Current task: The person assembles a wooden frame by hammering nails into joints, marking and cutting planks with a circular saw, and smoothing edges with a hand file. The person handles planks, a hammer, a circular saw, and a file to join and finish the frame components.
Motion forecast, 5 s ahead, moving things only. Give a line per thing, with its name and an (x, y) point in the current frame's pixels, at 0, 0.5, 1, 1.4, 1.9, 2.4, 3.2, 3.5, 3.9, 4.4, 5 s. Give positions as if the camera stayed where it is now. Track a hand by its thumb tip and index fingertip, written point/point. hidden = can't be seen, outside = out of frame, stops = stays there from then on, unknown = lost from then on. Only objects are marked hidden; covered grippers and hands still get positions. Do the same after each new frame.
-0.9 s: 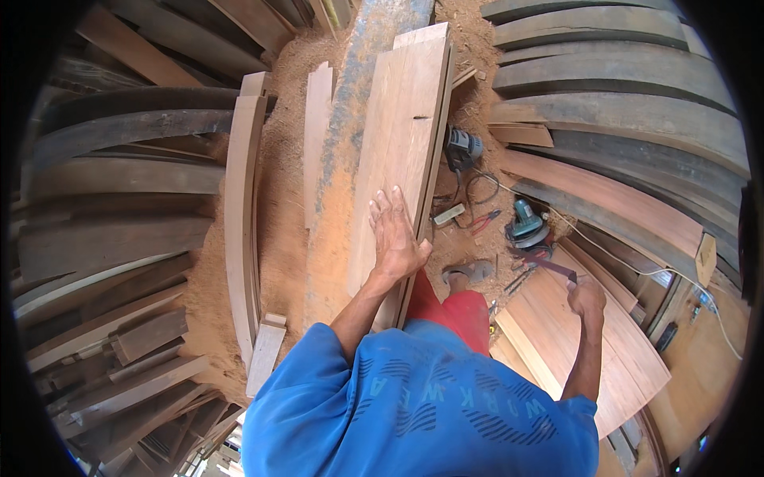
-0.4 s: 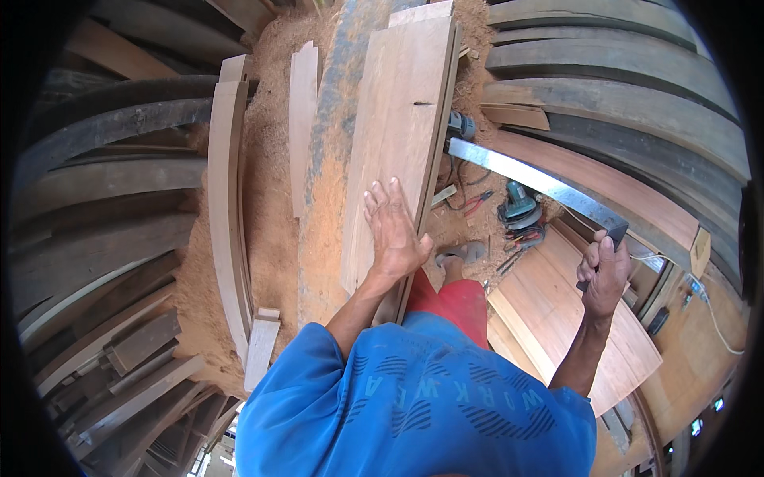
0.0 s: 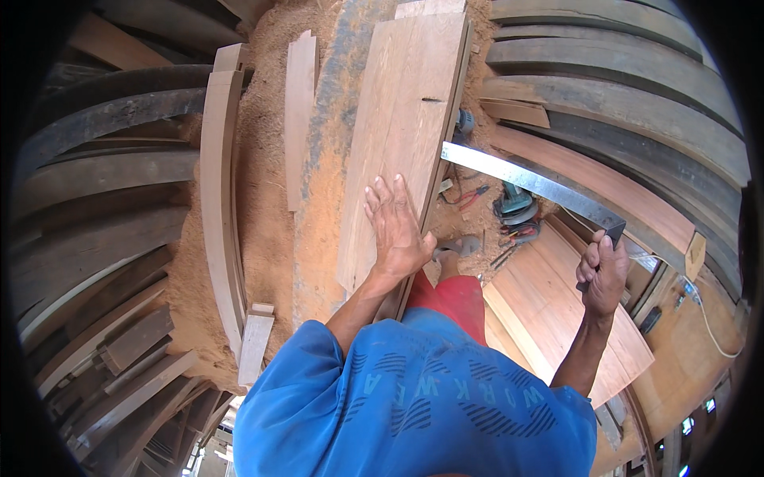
wide wooden plank with tenon: (402, 143) (402, 143) (402, 143) (402, 143) (393, 130) (359, 117) (182, 339) (179, 350) (192, 369) (211, 237) (215, 104)
metal try square with dark handle: (544, 187) (543, 186) (542, 185) (610, 142) (566, 114) (472, 75) (564, 355) (663, 411) hidden hidden hidden

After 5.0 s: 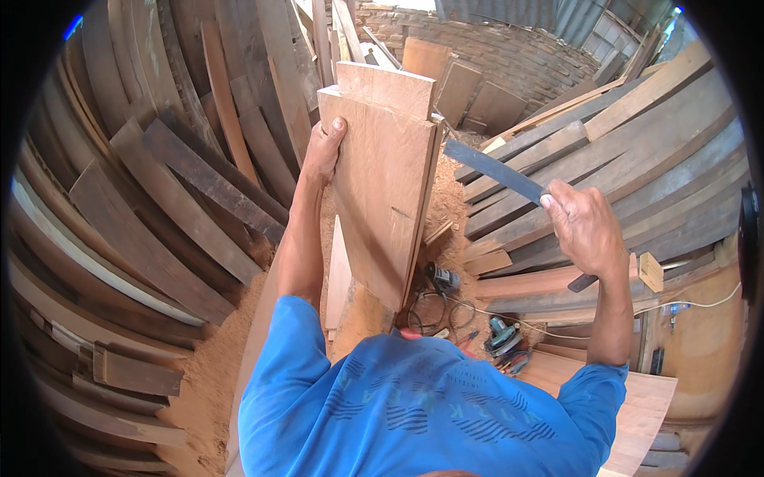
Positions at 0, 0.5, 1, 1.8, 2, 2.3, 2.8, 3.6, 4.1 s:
wide wooden plank with tenon: (382, 185) (385, 181) (390, 174) (391, 173) (391, 173) (390, 172) (394, 172) (330, 194) (319, 345)
metal try square with dark handle: (522, 185) (514, 163) (514, 148) (515, 145) (515, 144) (511, 141) (513, 146) (474, 221) (395, 282)
left hand: (340, 123)/(352, 116) (349, 116)/(361, 113) (354, 110)/(366, 110) (360, 110)/(370, 112) (359, 109)/(370, 112) (355, 108)/(368, 109) (364, 107)/(375, 110) (271, 167)/(287, 146) (232, 357)/(256, 302)
right hand: (546, 195)/(560, 205) (536, 169)/(552, 181) (536, 153)/(552, 167) (538, 149)/(554, 167) (537, 148)/(552, 166) (534, 145)/(549, 161) (535, 151)/(547, 168) (464, 252)/(460, 232) (400, 317)/(393, 288)

